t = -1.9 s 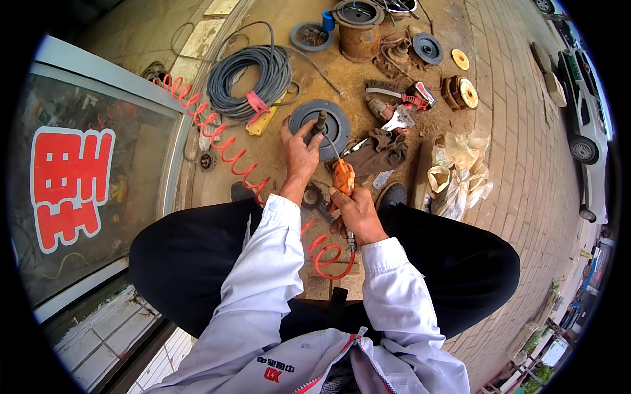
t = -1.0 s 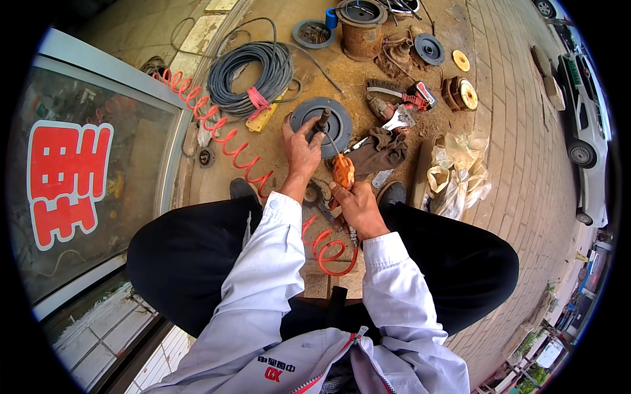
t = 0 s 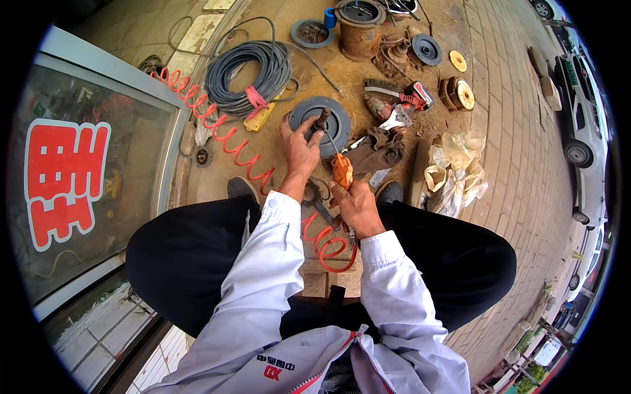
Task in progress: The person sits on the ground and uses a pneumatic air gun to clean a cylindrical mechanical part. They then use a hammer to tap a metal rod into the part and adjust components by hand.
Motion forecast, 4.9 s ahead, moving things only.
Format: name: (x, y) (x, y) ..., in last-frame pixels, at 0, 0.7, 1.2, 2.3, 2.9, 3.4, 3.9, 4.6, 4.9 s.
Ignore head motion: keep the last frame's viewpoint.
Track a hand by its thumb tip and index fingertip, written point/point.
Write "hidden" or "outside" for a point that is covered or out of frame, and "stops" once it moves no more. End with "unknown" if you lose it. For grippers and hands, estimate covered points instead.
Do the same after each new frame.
orange air blow gun with coiled hose: (342, 172) (378, 151) (366, 145) (368, 140) (369, 144) (341, 165) stops
right hand: (333, 183)/(337, 198) (368, 169)/(377, 179) (354, 162)/(366, 175) (357, 156)/(368, 169) (359, 158)/(370, 173) (350, 183)/(365, 179) (348, 183)/(359, 185) (349, 183)/(360, 185) (343, 182)/(360, 184)

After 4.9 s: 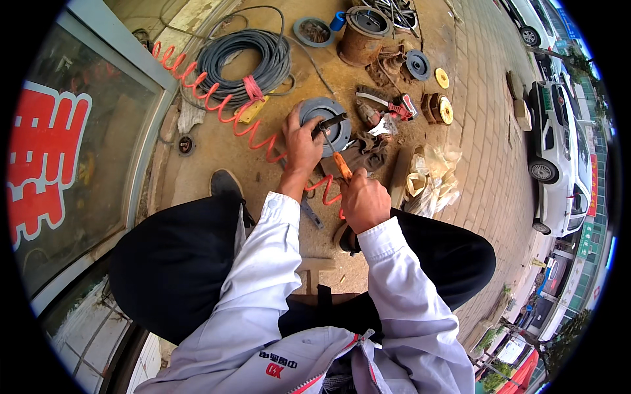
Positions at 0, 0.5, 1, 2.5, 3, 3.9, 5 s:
orange air blow gun with coiled hose: (342, 165) (385, 184) (358, 156) (370, 152) stops
left hand: (325, 133)/(322, 120) (324, 133)/(318, 120) (299, 128)/(297, 114) (332, 104)/(306, 120) (330, 107)/(307, 119) (306, 149)/(301, 120) (309, 139)/(307, 123)
right hand: (343, 183)/(357, 186) (371, 176)/(367, 183) (360, 158)/(360, 166) (314, 133)/(310, 129) (311, 137)/(311, 130) (327, 143)/(333, 135) (327, 141)/(336, 134)

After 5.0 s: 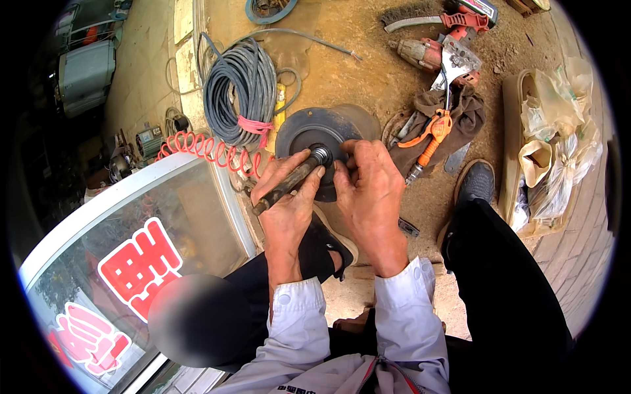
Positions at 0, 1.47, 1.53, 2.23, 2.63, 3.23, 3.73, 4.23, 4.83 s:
left hand: (319, 173)/(305, 153) (321, 166)/(308, 150) (321, 166)/(308, 150) (321, 169)/(306, 151) (319, 170)/(305, 152) (323, 164)/(307, 161) (328, 159)/(305, 173) (327, 160)/(306, 175) (282, 162)/(267, 137)
right hand: (341, 167)/(347, 152) (345, 166)/(349, 150) (345, 166)/(349, 150) (342, 164)/(349, 149) (340, 167)/(345, 150) (335, 172)/(335, 151) (342, 170)/(336, 145) (334, 171)/(331, 148) (341, 152)/(389, 111)

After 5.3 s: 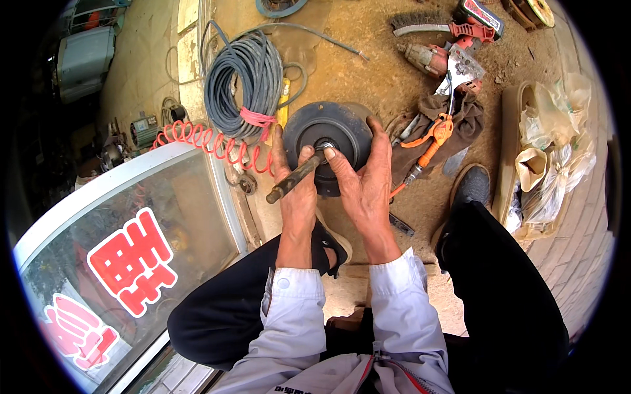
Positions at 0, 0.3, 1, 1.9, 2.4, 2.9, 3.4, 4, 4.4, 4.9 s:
orange air blow gun with coiled hose: (440, 134) (440, 134) (440, 134) (440, 134) (440, 134) (441, 130) (441, 133) (413, 190) stops
brown cloth rag: (443, 132) (443, 132) (443, 132) (443, 132) (443, 132) (443, 132) (443, 132) (443, 132) (430, 141) (324, 177)
left hand: (309, 145)/(277, 127) (312, 144)/(281, 127) (286, 166)/(291, 152) (324, 165)/(323, 150) (318, 161)/(319, 147) (317, 162)/(316, 149) (325, 160)/(320, 146) (324, 160)/(321, 146) (326, 162)/(323, 149) (329, 159)/(323, 145)
right hand: (331, 152)/(372, 121) (334, 149)/(370, 121) (344, 153)/(354, 130) (391, 137)/(396, 126) (457, 126)/(464, 128) (440, 141)/(450, 138) (427, 149)/(434, 152) (400, 194)/(403, 201) (442, 108)/(453, 95) (345, 127)/(348, 120)

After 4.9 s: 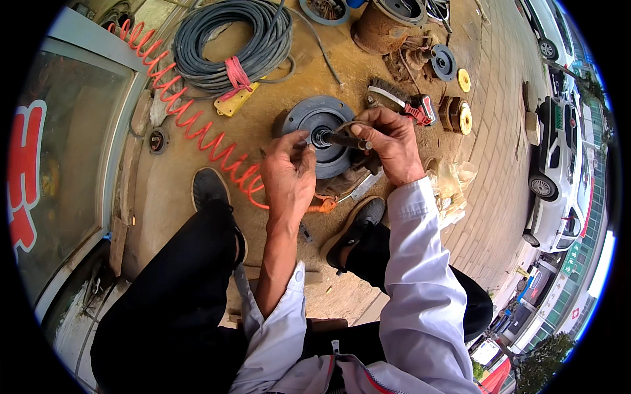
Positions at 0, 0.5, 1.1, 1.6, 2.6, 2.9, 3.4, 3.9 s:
brown cloth rag: (359, 153) (335, 142) (326, 171) (343, 172) (390, 196) stops
left hand: (307, 147)/(303, 134) (307, 151)/(304, 138) (304, 148)/(304, 136) (311, 146)/(308, 130) (328, 139)/(328, 119) (325, 133)/(310, 117) (328, 129)/(314, 115) (330, 134)/(322, 117)
right hand: (355, 128)/(354, 125) (322, 132)/(326, 127) (330, 149)/(330, 148) (336, 140)/(334, 142) (319, 132)/(319, 132) stops

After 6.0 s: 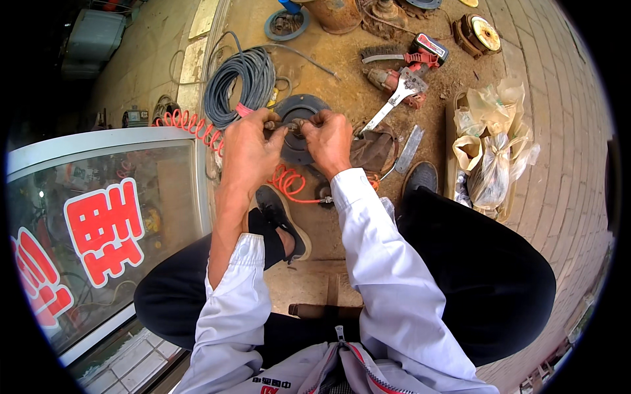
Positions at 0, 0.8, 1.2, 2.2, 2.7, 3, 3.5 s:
brown cloth rag: (369, 150) (369, 148) (335, 141) (375, 125) (368, 68) hidden hidden
left hand: (283, 127)/(274, 119) (271, 148)/(263, 126) (287, 149)/(281, 140) (287, 150)/(281, 142) (238, 124)/(240, 103) (124, 20)/outside (205, 122)/(209, 110)
right hand: (305, 124)/(313, 124) (306, 121)/(315, 123) (329, 112)/(331, 121) (367, 115)/(372, 110) (325, 185)/(351, 144) (405, 108)/(410, 103) (411, 76)/(410, 68)

